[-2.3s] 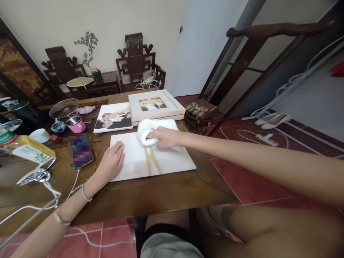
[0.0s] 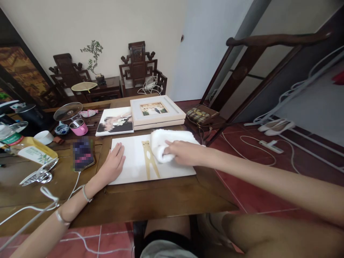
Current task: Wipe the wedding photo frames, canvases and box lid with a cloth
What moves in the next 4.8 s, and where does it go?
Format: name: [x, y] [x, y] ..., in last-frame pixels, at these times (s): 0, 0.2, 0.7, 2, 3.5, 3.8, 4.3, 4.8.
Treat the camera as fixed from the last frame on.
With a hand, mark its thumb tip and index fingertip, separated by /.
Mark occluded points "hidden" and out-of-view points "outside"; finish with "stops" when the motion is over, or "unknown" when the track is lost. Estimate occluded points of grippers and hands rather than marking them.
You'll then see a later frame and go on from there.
white fluffy cloth: [169, 143] [169, 134] [179, 169] [165, 151] [141, 138] [142, 138] [143, 172] [135, 140]
right hand: [181, 160]/[166, 163] [180, 145]/[164, 147] [201, 180]/[187, 194] [171, 163]/[161, 168] [145, 149]/[134, 151] [143, 152]/[132, 152] [144, 201]/[131, 196] [134, 153]/[127, 154]

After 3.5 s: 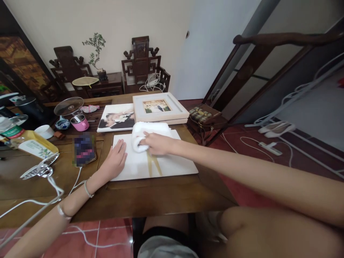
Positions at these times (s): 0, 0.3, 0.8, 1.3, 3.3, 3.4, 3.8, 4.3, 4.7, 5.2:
white fluffy cloth: [149, 134] [150, 134] [152, 169] [143, 136] [140, 168] [141, 158] [144, 141] [118, 135] [147, 133] [180, 135]
left hand: [126, 154]/[128, 144] [126, 154]/[128, 144] [125, 154]/[127, 144] [124, 154]/[127, 143] [115, 141]/[119, 136] [118, 143]/[122, 138] [121, 154]/[125, 144] stops
right hand: [153, 146]/[141, 148] [151, 149]/[138, 149] [154, 199]/[140, 194] [142, 150]/[133, 151] [148, 190]/[139, 198] unknown

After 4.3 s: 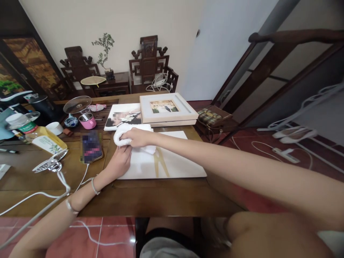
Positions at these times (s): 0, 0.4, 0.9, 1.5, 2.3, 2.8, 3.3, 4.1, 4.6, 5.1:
white fluffy cloth: [131, 134] [159, 133] [193, 136] [184, 149] [183, 142] [182, 138] [185, 141] [180, 149] [184, 151] [184, 168]
right hand: [132, 142]/[123, 145] [165, 144]/[151, 146] [204, 149]/[188, 153] [196, 163]/[183, 168] unknown

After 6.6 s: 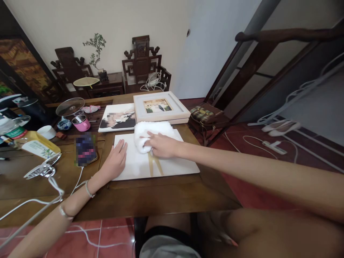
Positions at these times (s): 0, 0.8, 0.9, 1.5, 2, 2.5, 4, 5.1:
white fluffy cloth: [153, 135] [152, 157] [149, 148] [148, 147] [150, 145] [139, 153] hidden hidden
left hand: [125, 154]/[128, 145] [125, 154]/[129, 144] [125, 154]/[129, 144] [124, 154]/[128, 144] [126, 154]/[129, 144] [118, 140]/[119, 133] [132, 152]/[135, 143] [131, 153]/[134, 144]
right hand: [155, 149]/[145, 150] [155, 176]/[141, 179] [154, 164]/[140, 166] [147, 169]/[135, 166] [155, 163]/[140, 164] [141, 175]/[130, 174] unknown

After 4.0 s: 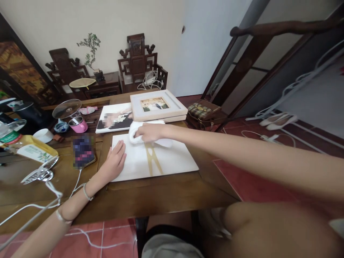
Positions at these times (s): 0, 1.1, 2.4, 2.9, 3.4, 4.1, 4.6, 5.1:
white fluffy cloth: hidden hidden [176, 153] [175, 129] [189, 162] [174, 140] [172, 149] [157, 141]

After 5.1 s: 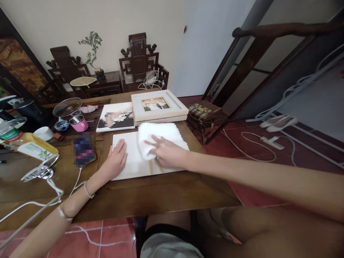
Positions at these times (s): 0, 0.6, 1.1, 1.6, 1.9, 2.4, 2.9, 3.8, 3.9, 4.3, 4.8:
white fluffy cloth: [160, 140] [145, 137] [153, 147] [148, 137] [146, 132] [141, 167] [138, 133] [162, 130] [167, 128] [178, 135] [181, 150]
left hand: [126, 154]/[128, 144] [125, 154]/[128, 144] [128, 154]/[130, 143] [127, 154]/[130, 142] [125, 148]/[124, 137] [117, 142]/[117, 133] [129, 154]/[130, 145] stops
right hand: [160, 156]/[150, 155] [145, 152]/[135, 150] [152, 168]/[143, 165] unknown

